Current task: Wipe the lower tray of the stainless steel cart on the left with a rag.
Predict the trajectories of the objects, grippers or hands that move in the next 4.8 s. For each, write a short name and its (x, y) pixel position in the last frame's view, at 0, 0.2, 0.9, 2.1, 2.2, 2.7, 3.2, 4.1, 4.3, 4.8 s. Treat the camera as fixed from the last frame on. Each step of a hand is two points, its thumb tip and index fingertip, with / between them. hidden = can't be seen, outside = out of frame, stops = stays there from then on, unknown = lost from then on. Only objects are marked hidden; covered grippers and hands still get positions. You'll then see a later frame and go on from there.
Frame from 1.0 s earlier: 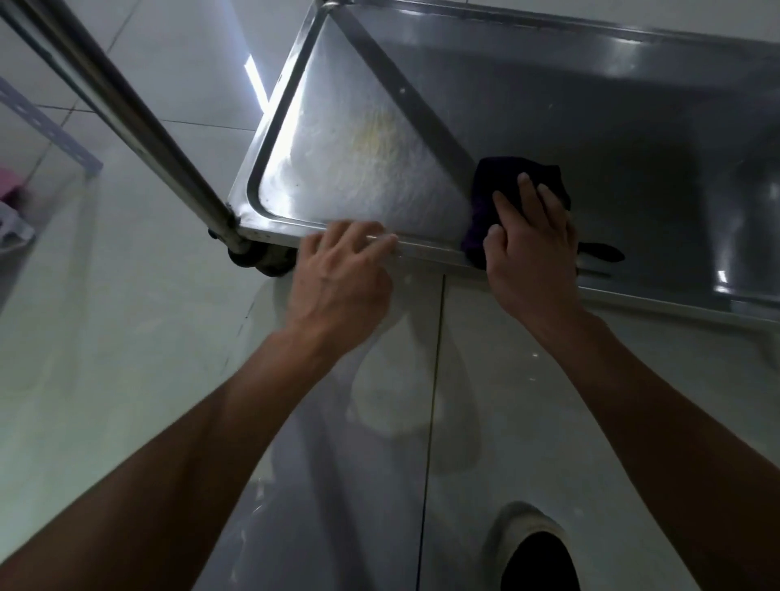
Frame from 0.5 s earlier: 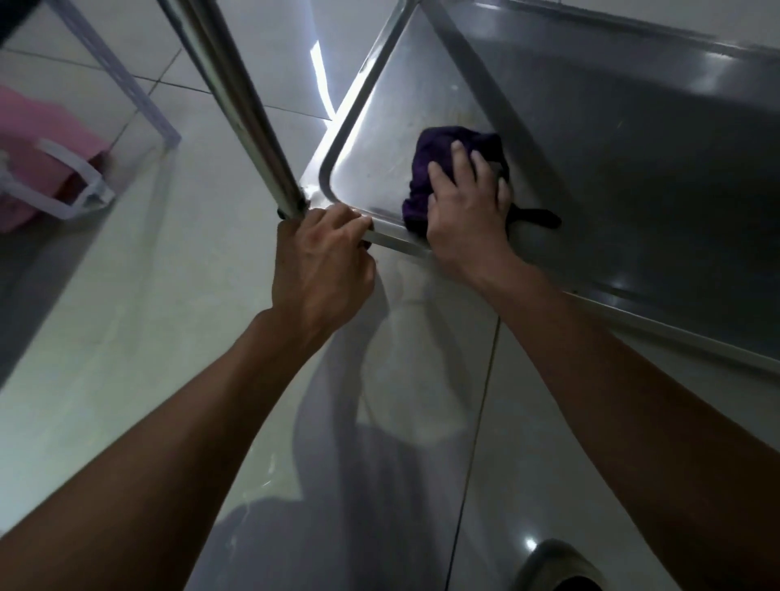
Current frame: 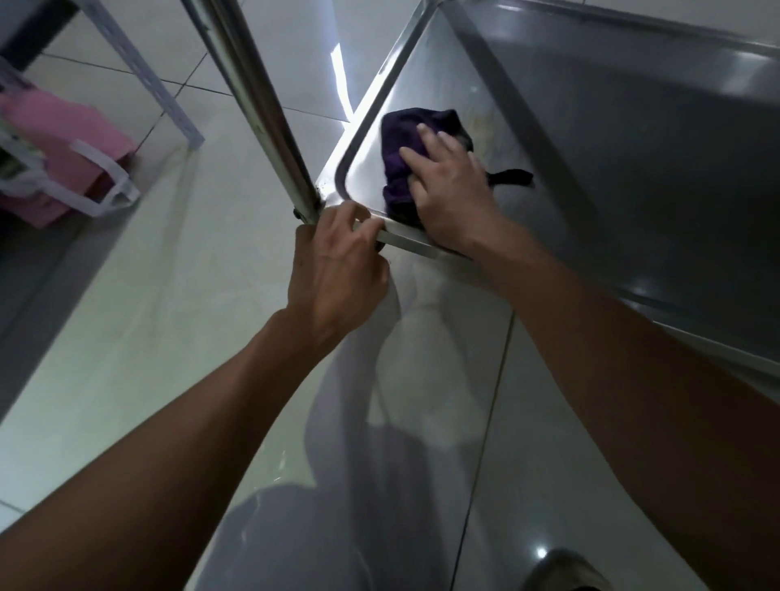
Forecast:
dark purple rag: (424, 158) (526, 176) (720, 222) (407, 124) (444, 127) (736, 201) (714, 173) (394, 89) (387, 99) (363, 150)
left hand: (373, 252)/(377, 229) (426, 245)/(430, 220) (612, 249)/(608, 234) (399, 206)/(389, 200) (422, 205)/(413, 205) (627, 222)/(614, 209) (618, 221)/(610, 211) (390, 210)/(381, 195) (382, 227)/(362, 204) (346, 238)/(347, 237)
right hand: (412, 175)/(403, 147) (512, 188)/(506, 162) (701, 225)/(694, 193) (397, 139)/(382, 117) (432, 142)/(420, 120) (720, 207)/(712, 181) (692, 176)/(698, 152) (379, 108)/(366, 77) (372, 115)/(363, 92) (353, 173)/(339, 145)

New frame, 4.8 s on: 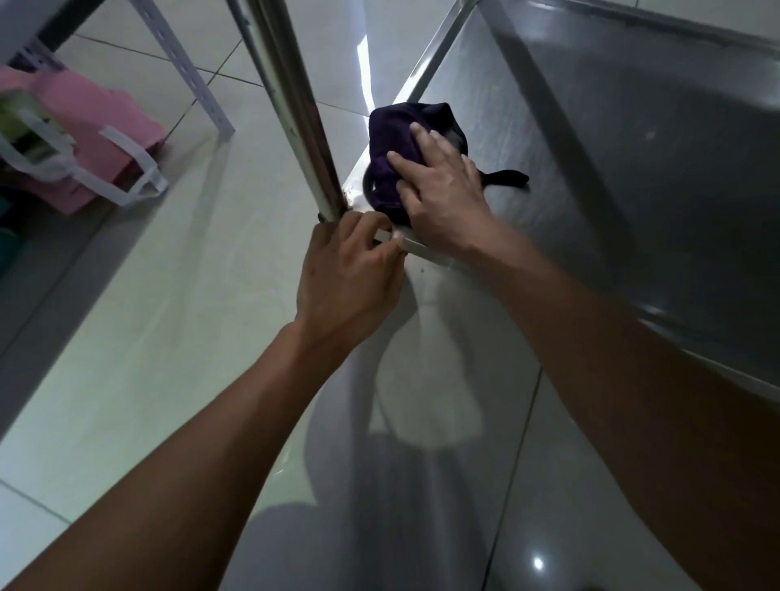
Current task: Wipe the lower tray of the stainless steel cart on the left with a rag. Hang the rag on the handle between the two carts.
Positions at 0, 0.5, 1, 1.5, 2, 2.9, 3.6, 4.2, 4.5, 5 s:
dark purple rag: (413, 156) (524, 193) outside outside outside hidden hidden hidden hidden hidden
left hand: (393, 250)/(392, 247) (480, 248)/(469, 240) (716, 288)/(686, 282) outside outside unknown
right hand: (402, 179)/(388, 149) (513, 220)/(506, 184) outside outside outside unknown

